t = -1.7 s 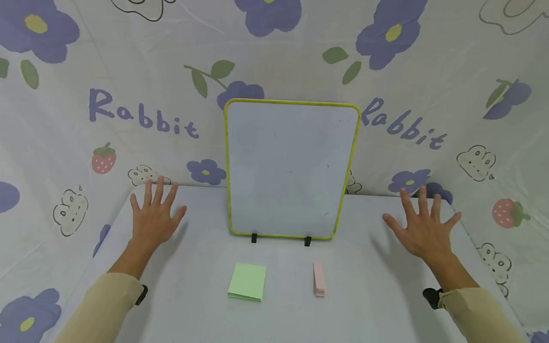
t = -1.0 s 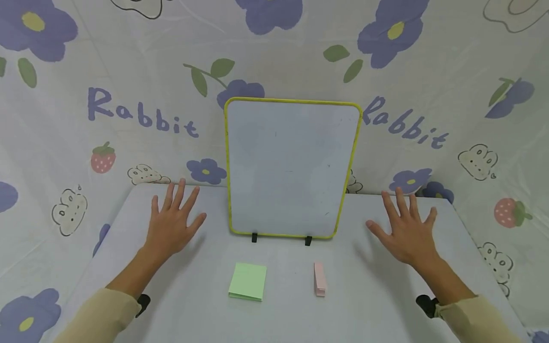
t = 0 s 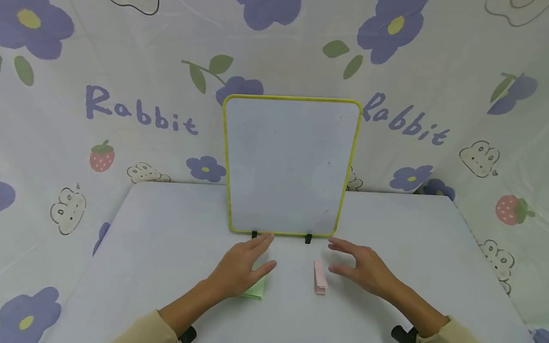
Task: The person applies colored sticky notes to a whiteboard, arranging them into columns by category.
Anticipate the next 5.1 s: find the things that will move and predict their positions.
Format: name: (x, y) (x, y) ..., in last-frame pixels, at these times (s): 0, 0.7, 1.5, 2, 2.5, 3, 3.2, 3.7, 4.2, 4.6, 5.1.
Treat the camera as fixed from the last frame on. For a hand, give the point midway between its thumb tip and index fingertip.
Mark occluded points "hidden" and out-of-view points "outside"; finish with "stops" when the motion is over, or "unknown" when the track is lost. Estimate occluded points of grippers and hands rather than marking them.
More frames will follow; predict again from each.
narrow pink sticky note: (320, 274) (320, 274) (320, 274) (320, 272) (320, 271) (320, 265) (319, 263) (320, 257) (322, 231) (328, 194) (331, 165)
left hand: (280, 243) (304, 279) (314, 282) (315, 275) (317, 281) (317, 285) (317, 284) (316, 283) stops
right hand: (329, 246) (323, 262) (322, 266) (319, 266) (320, 263) (322, 257) (323, 253) (323, 245) (327, 230) (333, 203) (333, 175)

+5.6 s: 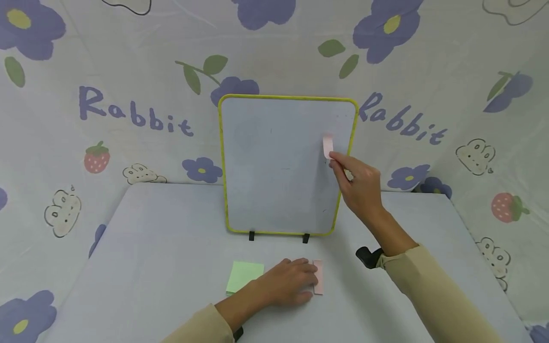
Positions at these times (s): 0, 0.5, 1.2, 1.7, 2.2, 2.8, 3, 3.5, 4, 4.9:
left hand: (314, 278) (310, 234) (317, 156) (317, 153) (316, 154) (319, 158) (319, 159) (318, 163) (319, 165) (307, 238)
right hand: (330, 160) (328, 159) (328, 159) (328, 159) (324, 152) (324, 154) (324, 155) (323, 161) (323, 164) (326, 232)

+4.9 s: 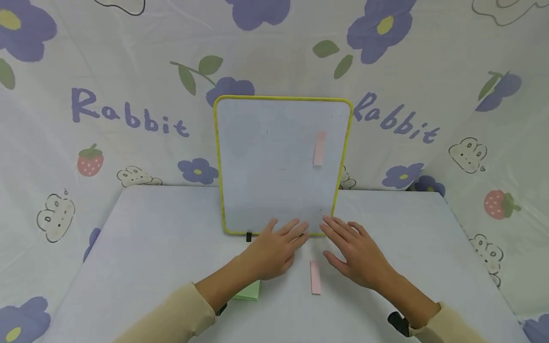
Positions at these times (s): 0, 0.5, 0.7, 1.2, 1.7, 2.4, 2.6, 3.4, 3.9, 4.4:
narrow pink sticky note: (315, 277) (315, 277) (315, 277) (315, 277) (316, 276) (316, 271) (316, 268) (316, 257) (317, 209) (318, 184)
left hand: (304, 238) (303, 259) (304, 265) (307, 272) stops
right hand: (322, 232) (322, 263) (321, 269) (320, 274) (319, 273) (320, 270) (323, 265) (322, 250) (323, 216) (323, 195)

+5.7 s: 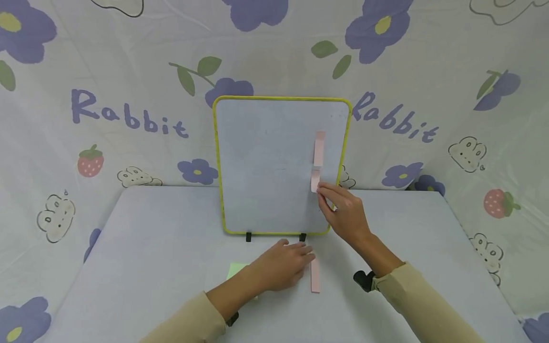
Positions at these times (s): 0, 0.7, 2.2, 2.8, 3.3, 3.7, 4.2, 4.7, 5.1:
left hand: (310, 254) (314, 188) (310, 188) (311, 190) (311, 193) unknown
right hand: (318, 191) (318, 191) (318, 187) (317, 189) (316, 191) (316, 193) (314, 194) (306, 207) (285, 232)

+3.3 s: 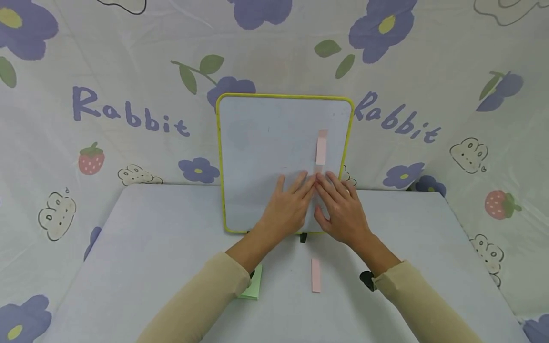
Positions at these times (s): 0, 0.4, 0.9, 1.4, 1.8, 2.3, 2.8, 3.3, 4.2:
square green sticky note: (253, 285) (253, 285) (253, 285) (253, 285) (253, 285) (253, 285) (253, 285) (233, 284) (235, 276)
right hand: (317, 191) (317, 193) (316, 194) (308, 206) (286, 231) (271, 261) (267, 273) stops

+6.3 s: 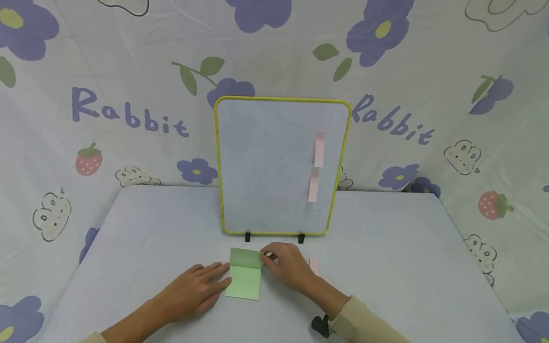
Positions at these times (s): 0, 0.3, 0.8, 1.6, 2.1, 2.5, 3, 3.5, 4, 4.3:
square green sticky note: (246, 258) (251, 245) (254, 216) (262, 156) (266, 137) (266, 139) stops
left hand: (235, 277) (236, 277) (237, 274) (237, 275) (237, 274) (237, 275) (240, 239) (242, 154) (253, 149) (255, 147)
right hand: (266, 248) (270, 240) (273, 217) (282, 166) (286, 150) (286, 150) stops

